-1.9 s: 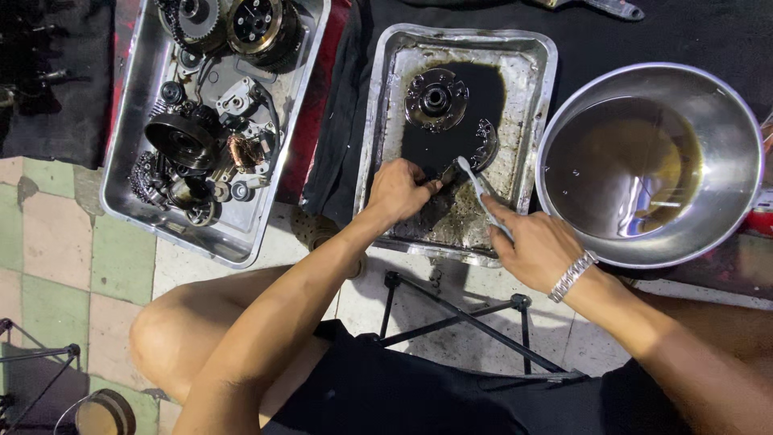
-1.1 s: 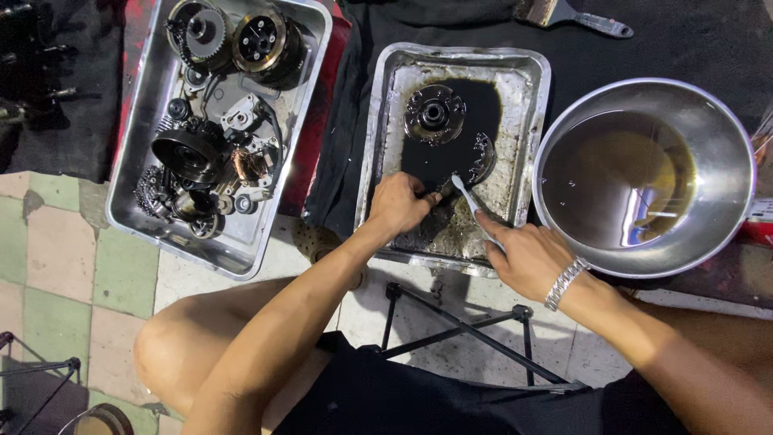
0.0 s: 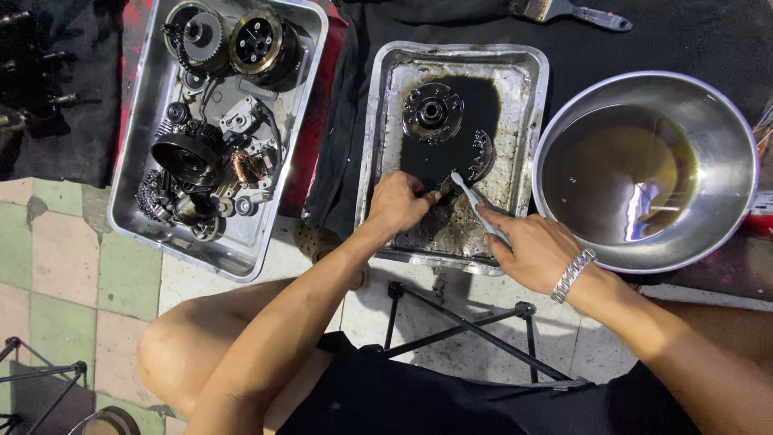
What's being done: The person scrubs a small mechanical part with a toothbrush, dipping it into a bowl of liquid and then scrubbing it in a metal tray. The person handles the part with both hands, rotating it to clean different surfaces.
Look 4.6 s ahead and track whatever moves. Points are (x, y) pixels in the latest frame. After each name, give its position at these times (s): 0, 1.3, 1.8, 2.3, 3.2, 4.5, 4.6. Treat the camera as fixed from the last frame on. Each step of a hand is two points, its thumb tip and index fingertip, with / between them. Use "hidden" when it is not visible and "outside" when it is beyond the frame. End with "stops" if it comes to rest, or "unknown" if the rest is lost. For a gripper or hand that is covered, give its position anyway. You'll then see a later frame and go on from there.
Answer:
white toothbrush: (475, 204) (473, 202) (470, 199) (470, 201) (470, 202) (466, 192) (459, 183)
small dark oily metal part: (441, 188) (445, 188) (443, 188) (442, 188) (439, 189) (438, 180) (428, 178)
left hand: (438, 196)/(420, 197) (440, 195)/(421, 192) (439, 196)/(421, 196) (438, 196)/(419, 195) (437, 195)/(420, 197) (421, 187)/(415, 180) (415, 186)/(409, 180)
right hand: (489, 240)/(480, 204) (487, 244)/(481, 208) (482, 237)/(477, 200) (481, 240)/(475, 207) (481, 240)/(476, 204) (470, 219)/(468, 187) (468, 210)/(466, 179)

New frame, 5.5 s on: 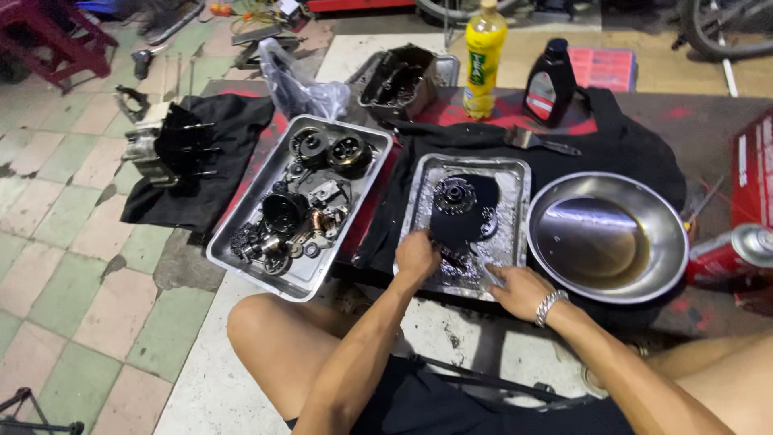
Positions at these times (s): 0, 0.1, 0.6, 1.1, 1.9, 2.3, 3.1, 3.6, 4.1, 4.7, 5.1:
white toothbrush: (488, 274) (493, 267) (489, 259) (476, 250) (465, 264) (464, 254) (465, 246) (462, 252) (468, 252) (464, 247) (467, 244)
small dark oily metal part: (446, 254) (450, 256) (453, 260) (450, 254) (451, 251) (452, 248) (455, 246) (454, 249) (457, 248) stops
left hand: (433, 248)/(430, 239) (442, 244)/(431, 245) (457, 258)/(436, 257) (440, 255)/(434, 255) (445, 247)/(440, 250) (448, 249)/(441, 251) stops
right hand: (489, 287)/(488, 268) (494, 286)/(492, 268) (492, 277)/(489, 259) (481, 273)/(479, 246) (473, 287)/(466, 262) (474, 282)/(467, 257) (465, 276)/(467, 253) (464, 284)/(468, 261) (467, 285)/(471, 259) (463, 276)/(467, 254) (465, 277)/(467, 253)

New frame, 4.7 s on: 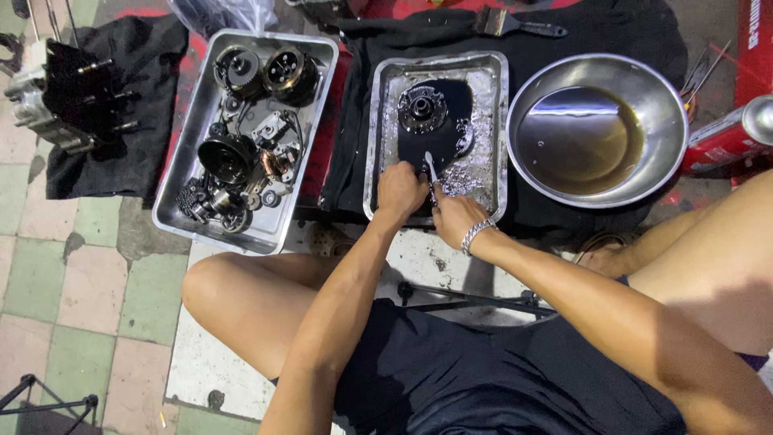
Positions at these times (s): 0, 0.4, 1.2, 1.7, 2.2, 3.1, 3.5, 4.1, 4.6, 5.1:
right hand: (436, 210)/(439, 184) (438, 211)/(439, 183) (448, 215)/(445, 197) (454, 217)/(441, 190) (453, 221)/(444, 191) (438, 211)/(441, 183) (439, 190)/(444, 173) (433, 188)/(438, 170) (448, 208)/(446, 180) (450, 213)/(439, 187)

